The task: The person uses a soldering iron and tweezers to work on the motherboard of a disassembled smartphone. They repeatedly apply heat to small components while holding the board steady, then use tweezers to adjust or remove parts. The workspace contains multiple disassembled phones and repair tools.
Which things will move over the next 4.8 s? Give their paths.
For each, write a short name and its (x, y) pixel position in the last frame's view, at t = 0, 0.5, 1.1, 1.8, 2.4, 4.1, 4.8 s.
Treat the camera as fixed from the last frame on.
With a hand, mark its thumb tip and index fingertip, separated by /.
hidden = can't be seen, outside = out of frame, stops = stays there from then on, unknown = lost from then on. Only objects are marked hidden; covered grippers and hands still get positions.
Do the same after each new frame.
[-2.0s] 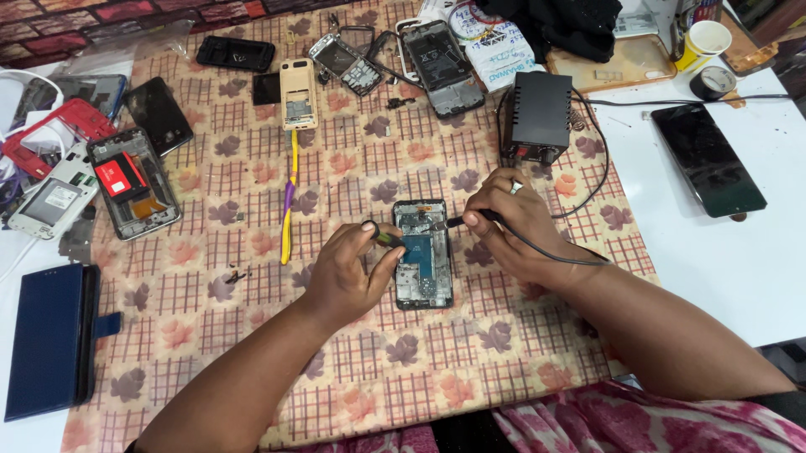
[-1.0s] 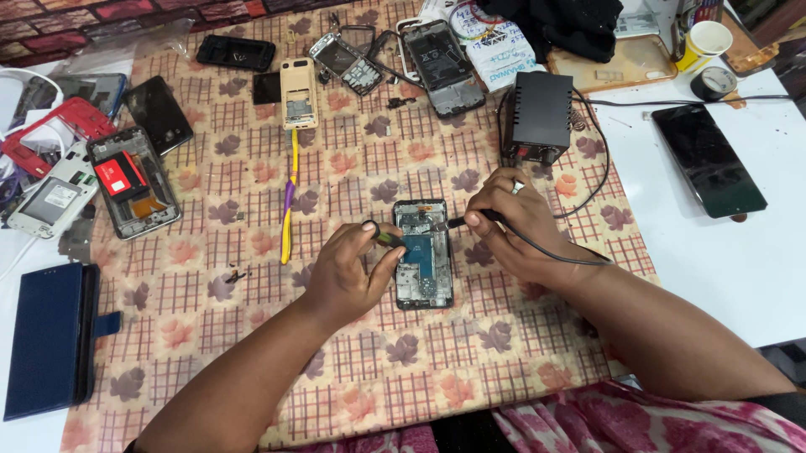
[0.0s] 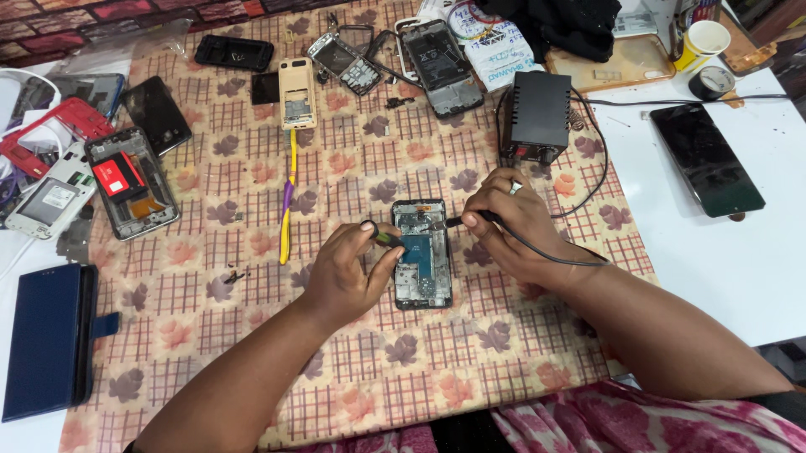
right hand: (465, 219)/(468, 215) (464, 218)/(469, 216) (456, 229)/(463, 227) (470, 205)/(476, 199) (466, 209)/(473, 204) (475, 201)/(480, 197) (468, 213)/(473, 210)

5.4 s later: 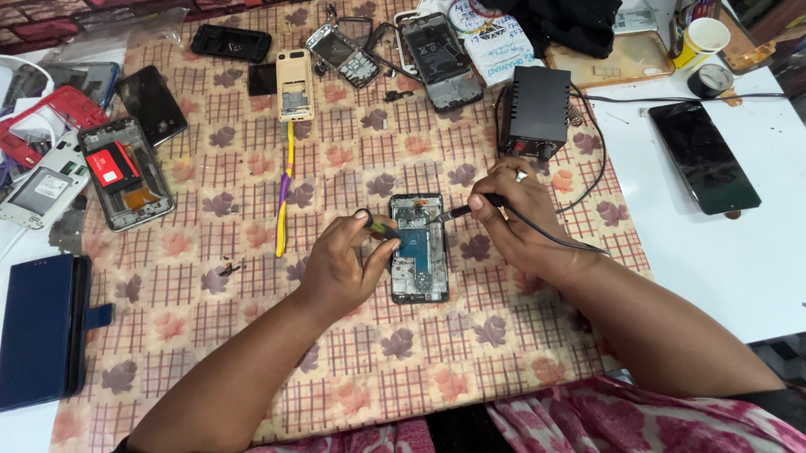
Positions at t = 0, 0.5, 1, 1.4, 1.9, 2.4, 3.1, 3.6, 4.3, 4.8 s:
green and black precision hand tool: (379, 229) (380, 228) (380, 229) (379, 228) (380, 228) (380, 230) (362, 216) (368, 220) (370, 222) (383, 237)
left hand: (394, 245)/(366, 217) (394, 244)/(367, 216) (395, 244)/(369, 217) (395, 244)/(366, 217) (395, 244)/(367, 217) (393, 245)/(364, 219) (376, 230)/(345, 204) (379, 240)/(353, 214) (379, 239)/(359, 209) (396, 251)/(372, 228)
right hand: (470, 200)/(477, 197) (468, 203)/(476, 199) (478, 195)/(485, 191) (472, 202)/(479, 199) (471, 204)/(479, 201) (471, 206)/(477, 202) (485, 187)/(493, 186) (477, 195)/(484, 191) (476, 196)/(482, 194) (473, 201)/(481, 197)

